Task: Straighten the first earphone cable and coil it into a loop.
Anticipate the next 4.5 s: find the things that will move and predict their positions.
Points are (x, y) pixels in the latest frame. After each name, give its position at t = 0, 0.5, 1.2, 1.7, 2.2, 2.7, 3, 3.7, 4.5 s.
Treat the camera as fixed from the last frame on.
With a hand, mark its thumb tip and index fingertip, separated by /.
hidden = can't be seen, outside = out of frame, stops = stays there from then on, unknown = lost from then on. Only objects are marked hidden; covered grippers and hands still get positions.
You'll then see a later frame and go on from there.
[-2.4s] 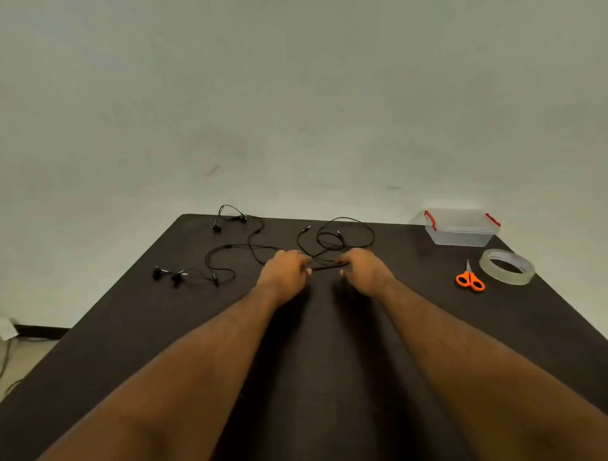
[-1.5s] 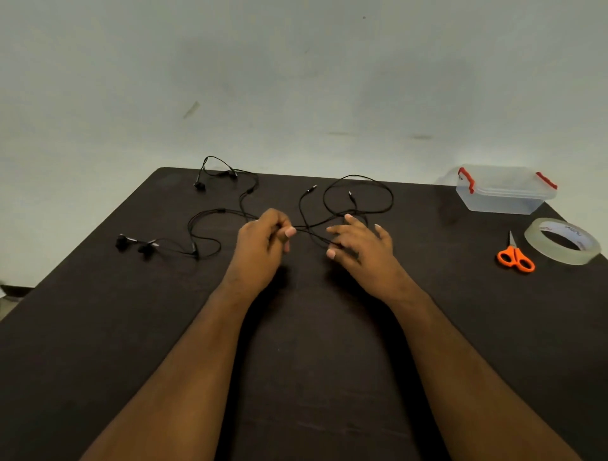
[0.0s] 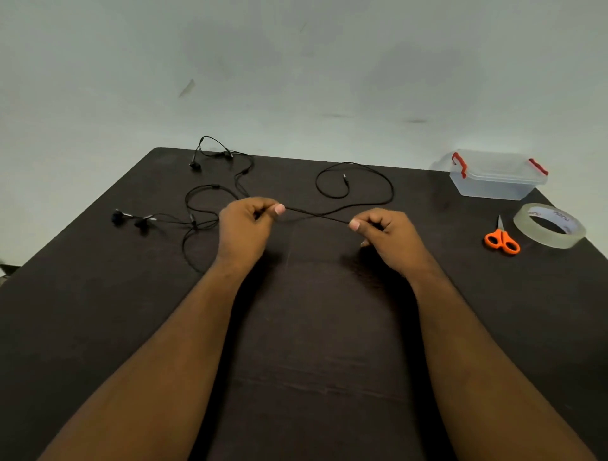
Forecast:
black wired earphones: (217, 219) (283, 199) (280, 188) (231, 214) (294, 201) (298, 203) (248, 208) (293, 191) (287, 184)
left hand: (278, 202)/(280, 204) (265, 195)/(266, 194) (265, 189)/(264, 194) (320, 213)/(317, 215) (283, 201)/(282, 202) (287, 198)/(284, 204) (313, 213)/(314, 214) (258, 187)/(265, 190) (268, 185)/(272, 181)
right hand: (353, 220)/(351, 225) (366, 207)/(363, 204) (378, 202)/(379, 191) (324, 219)/(323, 194) (391, 201)/(389, 195) (356, 218)/(372, 191) (316, 230)/(315, 199) (414, 193)/(417, 188) (374, 192)/(414, 153)

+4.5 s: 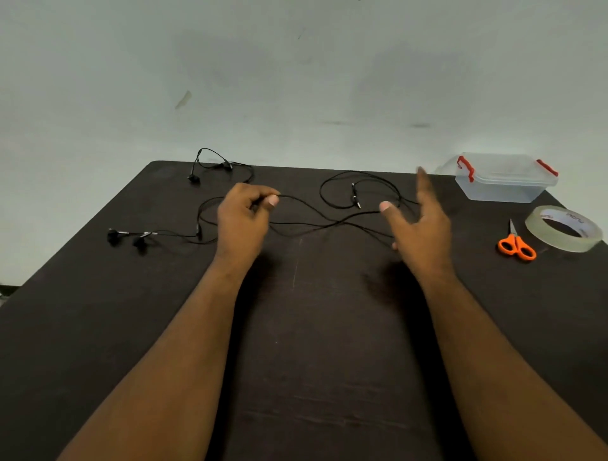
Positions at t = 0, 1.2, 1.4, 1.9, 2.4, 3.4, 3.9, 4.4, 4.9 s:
black wired earphones: (290, 197) (311, 196) (308, 197) (327, 218) (333, 223) (325, 200) (323, 200) (318, 198) (333, 219)
left hand: (271, 198)/(275, 194) (254, 196)/(263, 195) (253, 197)/(264, 195) (330, 220)/(309, 176) (315, 228)/(309, 228) (248, 197)/(249, 197) (240, 195)/(242, 195) (235, 194)/(239, 191) (270, 205)/(261, 175)
right hand: (383, 202)/(422, 161) (424, 197)/(421, 195) (423, 198)/(420, 197) (333, 221)/(336, 193) (352, 218)/(353, 212) (411, 199)/(412, 194) (407, 200)/(408, 196) (399, 201)/(400, 198) (358, 212)/(357, 210)

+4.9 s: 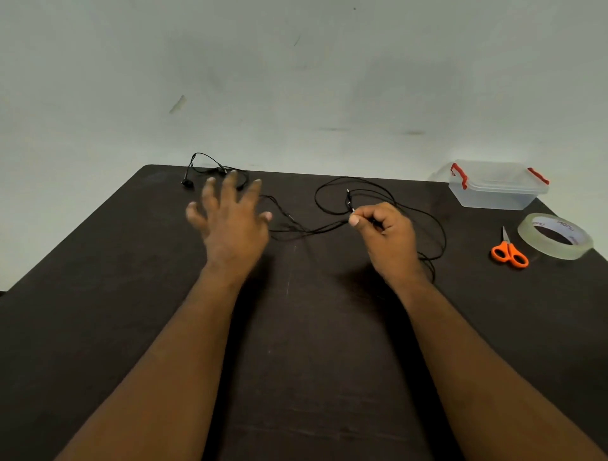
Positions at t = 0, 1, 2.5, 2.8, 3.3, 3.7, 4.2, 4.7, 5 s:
black wired earphones: (328, 226) (297, 210) (280, 207) (281, 208) (240, 222) (277, 201) (261, 197) (243, 219) (289, 203)
left hand: (264, 211)/(255, 181) (198, 198)/(205, 199) (200, 192)/(199, 196) (197, 195)/(198, 199) (333, 229)/(333, 222) (249, 201)/(258, 197) (202, 189)/(203, 177) (331, 230)/(332, 225) (275, 200)/(275, 199)
right hand: (353, 219)/(352, 217) (377, 222)/(376, 214) (364, 222)/(362, 217) (367, 221)/(365, 218) (341, 227)/(340, 224) (357, 217)/(356, 214) (374, 214)/(373, 211) (335, 225)/(334, 224) (349, 224)/(348, 219)

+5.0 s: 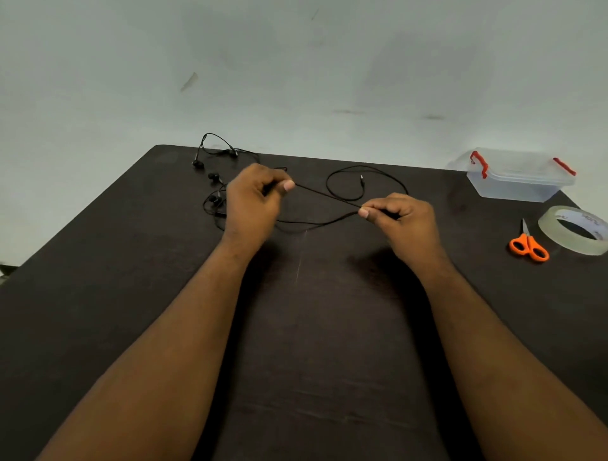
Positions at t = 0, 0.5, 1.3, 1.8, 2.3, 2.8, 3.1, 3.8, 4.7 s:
black wired earphones: (302, 186) (291, 185) (315, 190) (320, 210) (332, 213) (329, 207) (318, 207) (330, 207) (337, 207)
left hand: (288, 182)/(287, 182) (266, 176)/(267, 174) (310, 197)/(312, 202) (316, 198)/(313, 202) (315, 202)/(325, 206) (319, 208)/(320, 209) (300, 196)/(314, 197) (322, 212)/(318, 214) (328, 210)/(328, 210)
right hand: (363, 210)/(362, 204) (363, 218)/(364, 210) (355, 137)/(343, 130) (323, 219)/(318, 228) (334, 194)/(323, 198) (339, 200)/(329, 194) (321, 213)/(311, 223) (348, 193)/(338, 180) (352, 191)/(343, 187)

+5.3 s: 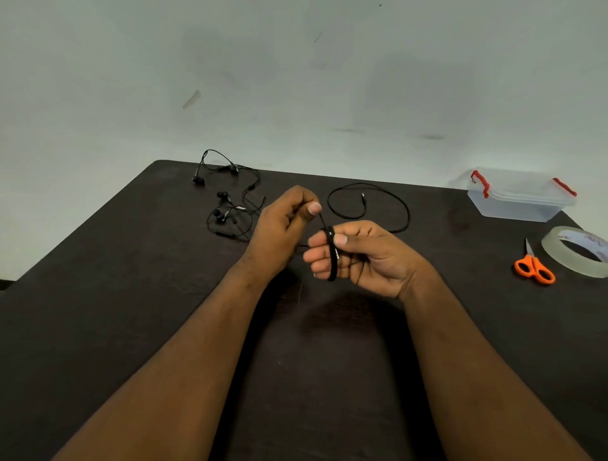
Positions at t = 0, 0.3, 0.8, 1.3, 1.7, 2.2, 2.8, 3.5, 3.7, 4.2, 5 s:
black wired earphones: (333, 249) (359, 202) (322, 226) (343, 228) (355, 203) (322, 223) (374, 190) (344, 208) (339, 212) (331, 237) (341, 221)
left hand: (318, 201)/(315, 211) (331, 230)/(324, 241) (311, 217)/(312, 221) (321, 215)/(326, 222) (327, 224)/(324, 227) (319, 208)/(316, 205) (334, 214)/(334, 216) (321, 223)/(320, 216) (315, 220)/(318, 214) (314, 200)/(317, 195) (329, 213)/(327, 170)
right hand: (332, 236)/(310, 241) (372, 192)/(360, 178) (322, 233)/(314, 243) (351, 214)/(323, 208) (352, 198)/(352, 180) (321, 232)/(325, 240) (391, 178)/(378, 161) (339, 220)/(333, 211) (334, 222)/(332, 230) (326, 218)/(316, 237) (352, 200)/(339, 217)

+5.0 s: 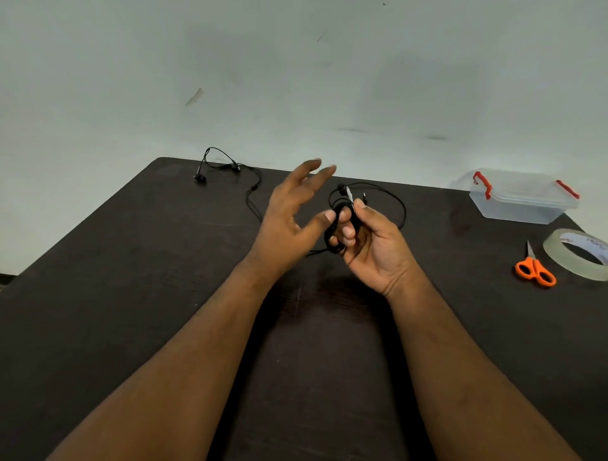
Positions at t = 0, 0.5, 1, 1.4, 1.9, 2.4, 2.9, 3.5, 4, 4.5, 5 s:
black wired earphones: (342, 221) (338, 232) (339, 235) (334, 237) (321, 231) (325, 232) (318, 232) (324, 230) (326, 230) (323, 229) (335, 227)
left hand: (329, 213)/(328, 169) (325, 226)/(342, 195) (331, 230)/(339, 200) (326, 223)/(336, 203) (309, 214)/(319, 197) (327, 219)/(320, 202) (304, 210)/(305, 193) (325, 220)/(325, 217) (324, 222)/(324, 223) (322, 216)/(319, 203) (334, 225)/(328, 203)
right hand: (353, 200)/(340, 216) (337, 216)/(329, 226) (336, 219)/(331, 233) (331, 209)/(331, 223) (324, 215)/(326, 211) (332, 215)/(329, 205) (320, 215)/(319, 202) (335, 211)/(335, 197) (337, 211)/(336, 197) (335, 213)/(335, 196) (343, 213)/(343, 199)

